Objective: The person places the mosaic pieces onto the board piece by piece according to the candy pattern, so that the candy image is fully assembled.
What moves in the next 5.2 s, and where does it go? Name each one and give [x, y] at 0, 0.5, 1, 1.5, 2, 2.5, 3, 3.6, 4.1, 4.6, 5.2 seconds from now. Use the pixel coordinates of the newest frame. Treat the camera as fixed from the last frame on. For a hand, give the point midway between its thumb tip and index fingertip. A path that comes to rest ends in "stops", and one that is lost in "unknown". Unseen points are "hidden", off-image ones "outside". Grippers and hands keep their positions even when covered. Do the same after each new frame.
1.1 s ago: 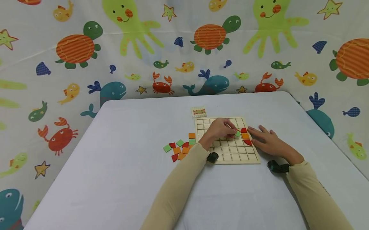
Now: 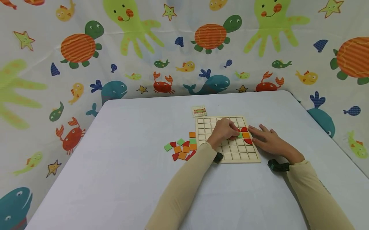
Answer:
red quarter-circle tile: [173, 144] [173, 144] [173, 144] [173, 144] [173, 144] [173, 144] [173, 144] [173, 145] [173, 142] [172, 138] [177, 133]
left hand: [236, 134] [236, 135] [235, 134] [235, 123] [210, 107] [186, 116] [176, 136] [171, 145] [170, 143] [168, 136] [171, 130]

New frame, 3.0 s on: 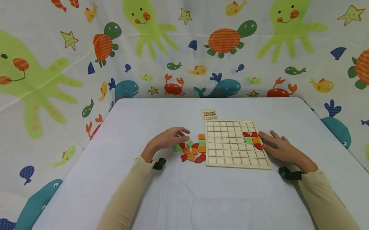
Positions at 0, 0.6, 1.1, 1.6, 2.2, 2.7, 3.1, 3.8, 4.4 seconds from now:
red quarter-circle tile: [182, 145] [183, 146] [182, 143] [182, 138] [187, 134] [203, 128] [229, 130] [249, 144] [250, 146]
left hand: [186, 137] [181, 145] [180, 143] [178, 137] [182, 130] [199, 125] [224, 128] [246, 142] [247, 144]

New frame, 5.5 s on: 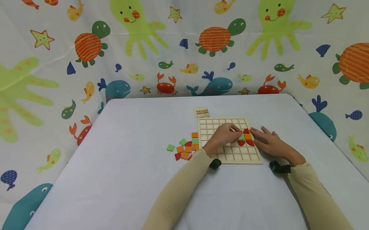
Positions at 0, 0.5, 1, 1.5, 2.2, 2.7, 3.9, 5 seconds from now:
orange square tile: [195, 135] [195, 135] [195, 135] [195, 135] [195, 135] [195, 135] [195, 136] [222, 124]
left hand: [239, 134] [222, 117] [192, 114] [183, 121] [180, 140] [190, 136] [193, 137] [219, 123]

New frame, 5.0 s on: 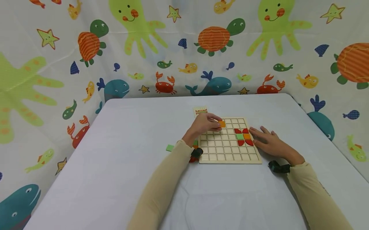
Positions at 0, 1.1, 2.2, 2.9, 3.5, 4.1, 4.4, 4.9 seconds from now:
orange square tile: [222, 124] [231, 130] stops
green square tile: [182, 142] [182, 142] [182, 142] [182, 142] [182, 142] [182, 140] [181, 137] [184, 133]
left hand: [218, 123] [228, 129] [220, 119] [197, 120] [182, 137] [179, 141] [179, 138] [180, 132]

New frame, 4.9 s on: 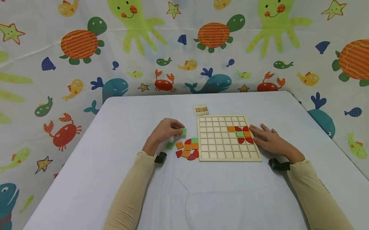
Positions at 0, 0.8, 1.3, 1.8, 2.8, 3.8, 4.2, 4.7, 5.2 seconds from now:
green square tile: [184, 132] [206, 128] [224, 126] [231, 129] [235, 135] stops
left hand: [180, 130] [202, 126] [220, 125] [227, 128] [230, 134] [230, 127] [222, 118] [197, 117] [181, 135]

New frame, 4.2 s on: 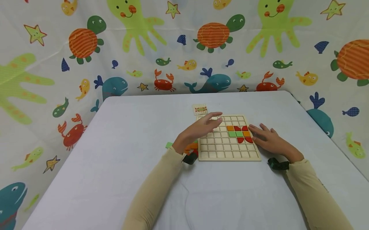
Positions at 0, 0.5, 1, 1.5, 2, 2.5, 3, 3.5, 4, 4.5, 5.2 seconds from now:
orange square tile: [179, 145] [179, 145] [179, 145] [179, 145] [180, 144] [181, 141] [188, 130] [203, 127] [218, 126] [229, 132] [233, 139]
left hand: [220, 117] [195, 116] [179, 133] [175, 146] [176, 145] [178, 140] [186, 128] [198, 125] [213, 124] [225, 131] [229, 138]

